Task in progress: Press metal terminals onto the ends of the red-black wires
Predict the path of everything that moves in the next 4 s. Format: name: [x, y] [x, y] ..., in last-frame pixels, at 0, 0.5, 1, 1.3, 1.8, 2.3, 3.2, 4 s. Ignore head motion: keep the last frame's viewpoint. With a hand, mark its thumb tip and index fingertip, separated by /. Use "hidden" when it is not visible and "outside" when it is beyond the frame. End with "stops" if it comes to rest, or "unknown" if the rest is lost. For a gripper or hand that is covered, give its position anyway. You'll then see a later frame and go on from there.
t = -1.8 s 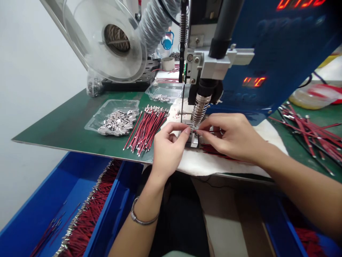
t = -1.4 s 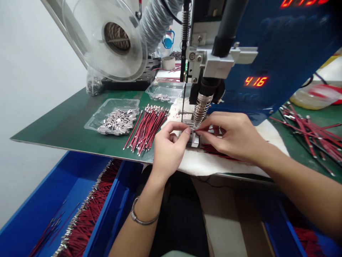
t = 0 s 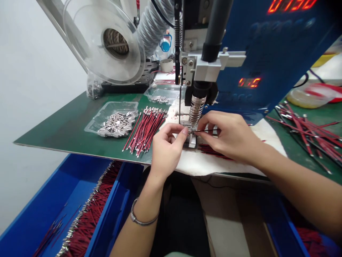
right hand: [200, 131]/[200, 132] [197, 131]/[196, 133] stops

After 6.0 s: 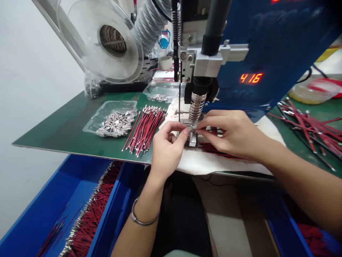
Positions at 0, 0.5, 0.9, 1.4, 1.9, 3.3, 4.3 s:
left hand: [189, 130]/[187, 130] [187, 127]/[186, 130] [185, 126]/[185, 131] [185, 125]/[185, 132] [187, 124]/[184, 132] [185, 122]/[182, 136] [186, 122]/[182, 136]

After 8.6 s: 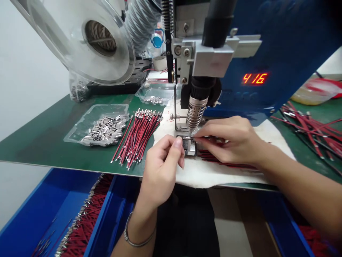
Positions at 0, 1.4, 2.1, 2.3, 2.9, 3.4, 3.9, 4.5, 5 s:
red-black wire with metal terminal: [213, 139] [210, 139] [210, 143] [209, 143] [209, 139] [210, 140] [210, 140] [210, 142] [208, 145]
left hand: [180, 138]/[183, 158] [176, 135]/[172, 143] [175, 136]/[171, 145] [175, 135]/[170, 145] [177, 139]/[173, 149] [182, 144]/[176, 150] [184, 143]/[178, 150] [186, 145]/[179, 153] [187, 148]/[180, 158]
right hand: [199, 138]/[196, 144] [200, 138]/[196, 143] [198, 142]/[196, 148] [198, 142]/[195, 149] [199, 139]/[196, 144] [199, 138]/[196, 143] [199, 138]/[198, 144] [199, 141]/[199, 148] [202, 141]/[200, 150]

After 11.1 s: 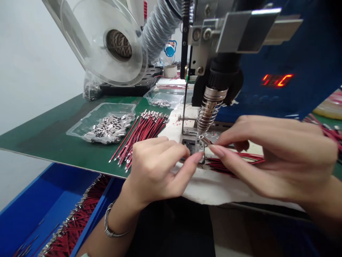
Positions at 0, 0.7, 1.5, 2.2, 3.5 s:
red-black wire with metal terminal: [226, 147] [195, 167] [193, 188] [194, 192] [174, 174]
left hand: [199, 155]/[190, 162] [196, 163]/[187, 178] [196, 173]/[176, 194] [196, 179]/[175, 197] [177, 163]/[164, 187]
right hand: [210, 142]/[215, 154] [187, 140]/[189, 152] [183, 153]/[185, 171] [187, 156]/[191, 180] [329, 38]/[272, 105]

